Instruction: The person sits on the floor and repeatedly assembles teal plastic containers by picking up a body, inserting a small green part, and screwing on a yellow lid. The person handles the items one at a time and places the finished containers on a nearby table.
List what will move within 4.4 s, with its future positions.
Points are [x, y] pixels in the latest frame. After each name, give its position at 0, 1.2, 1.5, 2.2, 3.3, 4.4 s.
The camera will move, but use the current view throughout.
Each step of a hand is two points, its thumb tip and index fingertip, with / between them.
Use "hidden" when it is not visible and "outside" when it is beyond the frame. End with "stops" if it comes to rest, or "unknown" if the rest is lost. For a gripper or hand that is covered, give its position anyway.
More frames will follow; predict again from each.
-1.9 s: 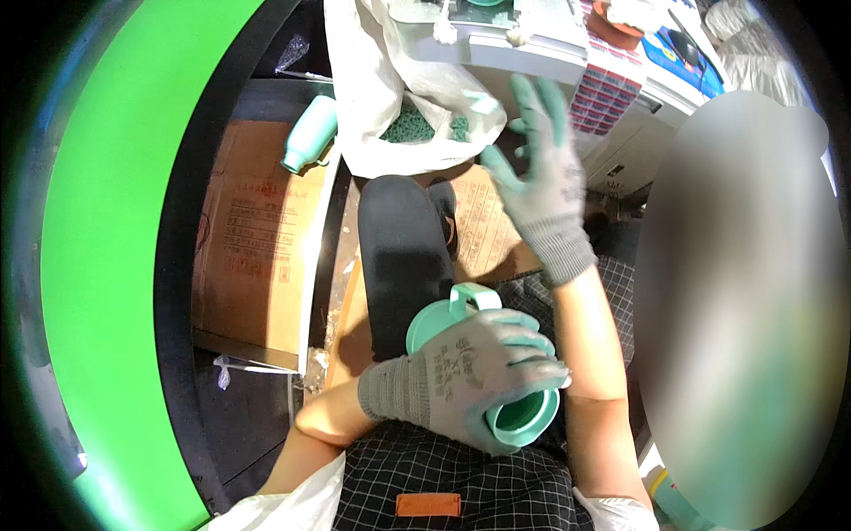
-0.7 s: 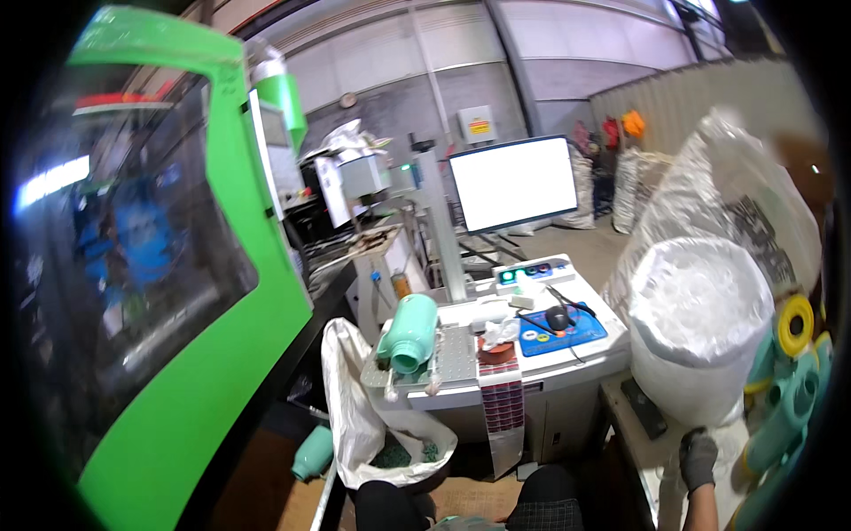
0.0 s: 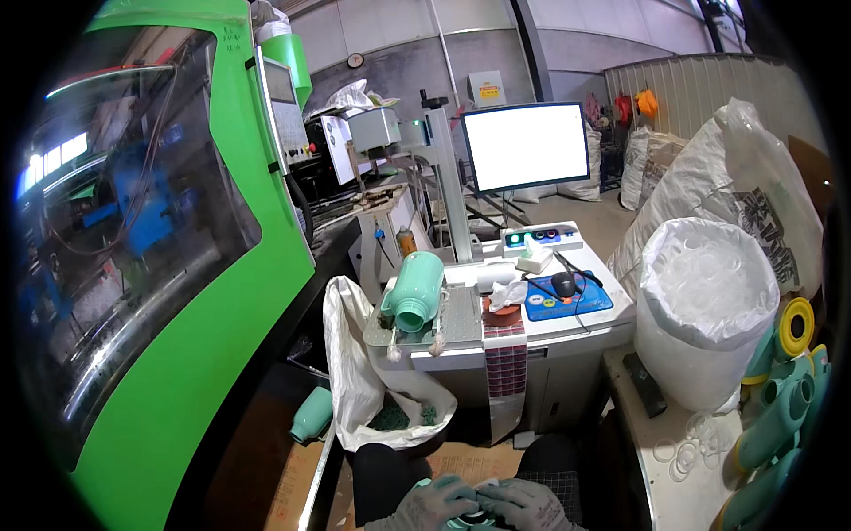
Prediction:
teal plastic flask body: [465, 511] [452, 520] [463, 512] [591, 454] [577, 459] [575, 394]
white sealing ring: [471, 515] [462, 530] hidden hidden hidden hidden
red barcode sticker: hidden hidden hidden hidden [535, 419] [582, 357]
left hand: outside/[483, 508] [460, 512]/[461, 502] [496, 505]/[510, 481] [494, 380]/[480, 375] [523, 416]/[525, 414] [413, 325]/[429, 312]
right hand: outside/[483, 503] outside outside [618, 524]/[655, 493] outside/[623, 502] [584, 471]/[649, 431]

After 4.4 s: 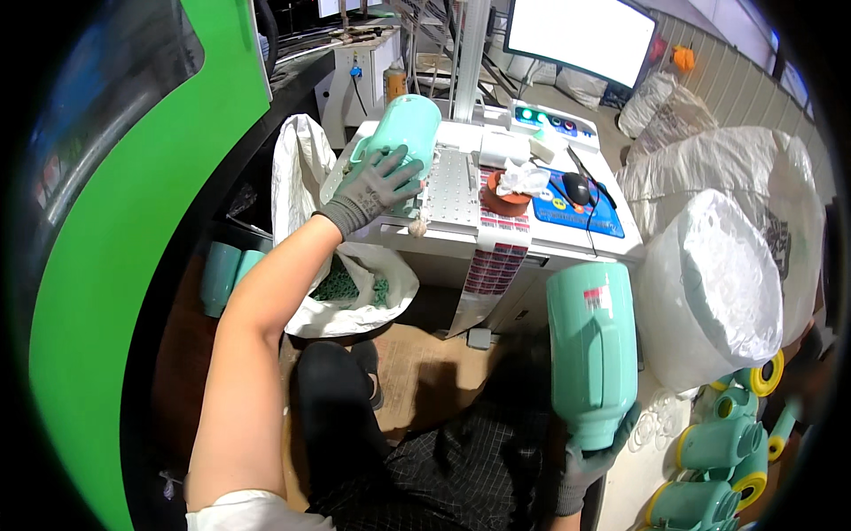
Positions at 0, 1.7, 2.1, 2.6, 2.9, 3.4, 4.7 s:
teal plastic flask body: [592, 348] [419, 146] stops
teal plastic flask body: [403, 135] [454, 486] [465, 504] [446, 408] [436, 419] [483, 438] hidden
yellow screw lid: hidden hidden hidden [722, 399] [524, 418] [573, 414] hidden
red barcode sticker: [597, 296] hidden hidden [461, 411] [462, 399] [523, 458] hidden
left hand: [396, 190]/[420, 177] [415, 402]/[422, 368] [425, 422]/[432, 375] [333, 342]/[350, 334] [370, 391]/[378, 390] [346, 399]/[355, 385] [427, 410]/[418, 378]
right hand: [571, 434]/[636, 407] [730, 457]/[755, 437] unknown

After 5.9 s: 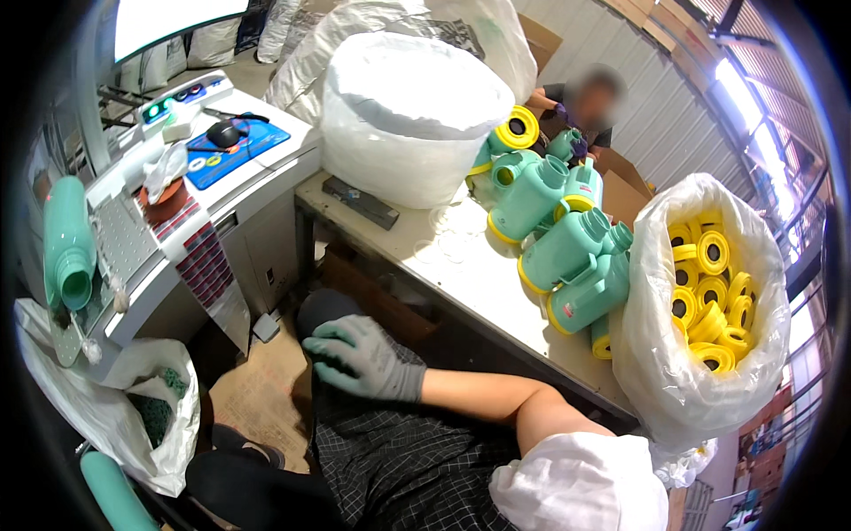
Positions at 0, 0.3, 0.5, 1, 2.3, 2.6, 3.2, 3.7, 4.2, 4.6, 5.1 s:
teal plastic flask body: [181, 465] [205, 449] [320, 482] [373, 469] [375, 445] [373, 450] [347, 464] [349, 489] [337, 493] [349, 485] [369, 376]
white sealing ring: hidden hidden hidden hidden hidden [447, 238] [321, 406] [321, 437] [323, 467] hidden hidden
left hand: [109, 449]/[84, 433] [208, 530]/[178, 513] [289, 457]/[233, 398] [441, 465]/[413, 381] [415, 466]/[383, 405] [398, 465]/[378, 407] [375, 458]/[342, 435] [336, 458]/[306, 441] [314, 478]/[296, 469] [340, 452]/[316, 431] [265, 331]/[230, 316]
right hand: [324, 368]/[314, 343] [281, 456]/[246, 386] [323, 463]/[290, 425] [443, 453]/[420, 449] [462, 264]/[462, 262] [441, 244]/[446, 241] [371, 454]/[344, 424] [356, 487]/[338, 464] [343, 509]/[338, 480] [365, 489]/[372, 463] [461, 348]/[435, 328]

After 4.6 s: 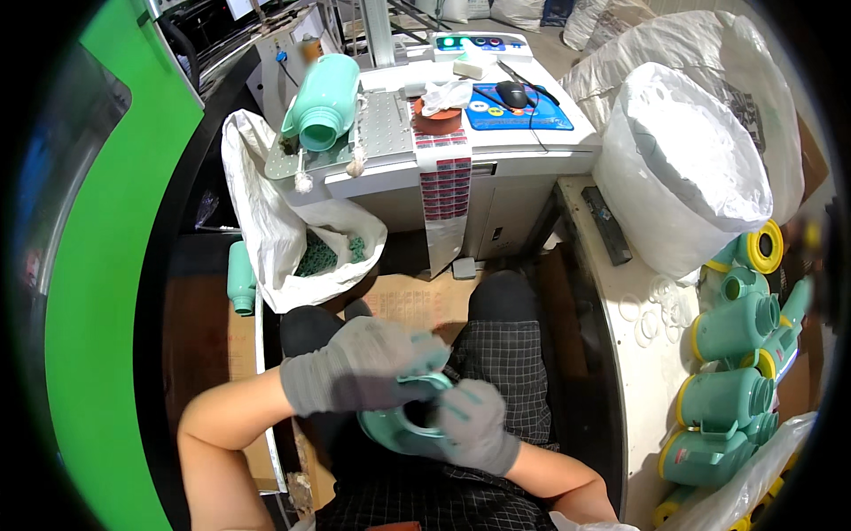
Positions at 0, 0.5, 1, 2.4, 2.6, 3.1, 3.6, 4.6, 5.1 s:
teal plastic flask body: [323, 100] [323, 100] [323, 100] [323, 100] [323, 100] [323, 100] [312, 98] [373, 385] [414, 394]
teal plastic flask body: [406, 414] [505, 369] [546, 322] [538, 327] [537, 328] [532, 326] [551, 236] [330, 93] [322, 101]
red barcode sticker: hidden hidden hidden [474, 252] [506, 288] [506, 291] [545, 180] hidden hidden
left hand: [428, 391]/[428, 363] [459, 269]/[441, 239] [421, 190]/[408, 169] [457, 252]/[459, 253] [490, 283]/[491, 281] [446, 287]/[426, 276] [317, 144]/[340, 122] [400, 394]/[380, 344] [378, 369]/[382, 314]
right hand: [411, 429]/[438, 419] [585, 404]/[584, 373] [552, 398]/[602, 364] [530, 408]/[589, 371] [525, 409]/[584, 373] [521, 408]/[583, 366] [575, 321]/[622, 286] [322, 149]/[315, 108] [621, 289]/[660, 254]

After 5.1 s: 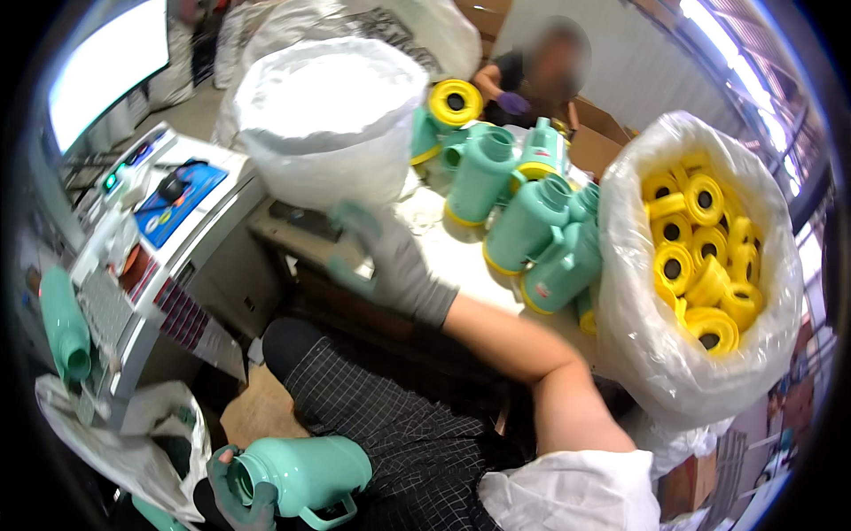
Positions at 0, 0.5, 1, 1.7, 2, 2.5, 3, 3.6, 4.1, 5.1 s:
teal plastic flask body: [303, 475] [316, 474] [308, 475] [263, 463] [288, 450] [268, 481] [309, 461] [409, 270] [444, 109] hidden
yellow screw lid: hidden [661, 207] [593, 90] [315, 365] [277, 371] [297, 404] [376, 392] [411, 265] [432, 132] [436, 150]
red barcode sticker: hidden hidden hidden [265, 471] [291, 437] [296, 435] [364, 445] hidden hidden hidden
left hand: [265, 485]/[225, 447] [265, 467]/[229, 439] [263, 481]/[223, 458] outside/[230, 522] [264, 516]/[255, 499] [262, 517]/[265, 505] [245, 505]/[251, 493] [268, 459]/[254, 435] [303, 441]/[294, 433] outside
right hand: [338, 261]/[340, 208] [625, 213]/[648, 209] [593, 98]/[612, 70] [335, 406]/[319, 372] [313, 385]/[291, 344] [348, 420]/[312, 390] [325, 296]/[264, 307] [465, 243]/[433, 231] [433, 119]/[438, 119] [317, 329]/[309, 314]

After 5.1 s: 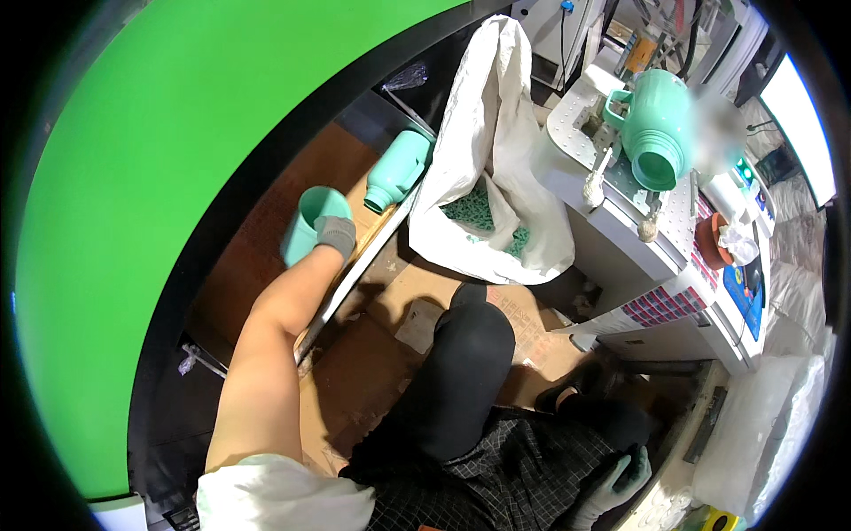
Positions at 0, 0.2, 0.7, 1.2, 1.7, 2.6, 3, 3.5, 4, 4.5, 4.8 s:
teal plastic flask body: [396, 170] [396, 170] [401, 177] [416, 320] [530, 510] [558, 500] [555, 517] outside stops
teal plastic flask body: [314, 223] [289, 311] stops
white sealing ring: hidden hidden hidden hidden hidden hidden hidden [662, 498] [656, 473] [577, 488] [577, 482]
small green spoked plastic piece: hidden hidden hidden hidden [519, 526] outside [635, 358] hidden hidden hidden hidden
left hand: [343, 237]/[342, 235] [368, 218]/[368, 202] [410, 214]/[388, 195] [358, 335]/[339, 296] outside/[558, 524] [541, 499]/[587, 453] [517, 530]/[572, 492] [530, 498]/[591, 473] [532, 488]/[598, 451] [527, 509]/[549, 504] [524, 513]/[544, 491]
right hand: [628, 459]/[642, 450] [629, 463]/[640, 455] [623, 467]/[634, 460] [507, 418]/[558, 368] [542, 493]/[540, 482] outside [611, 340]/[652, 316] [641, 515]/[642, 515] [652, 476]/[654, 471] [542, 518]/[562, 503] [524, 524]/[557, 509]

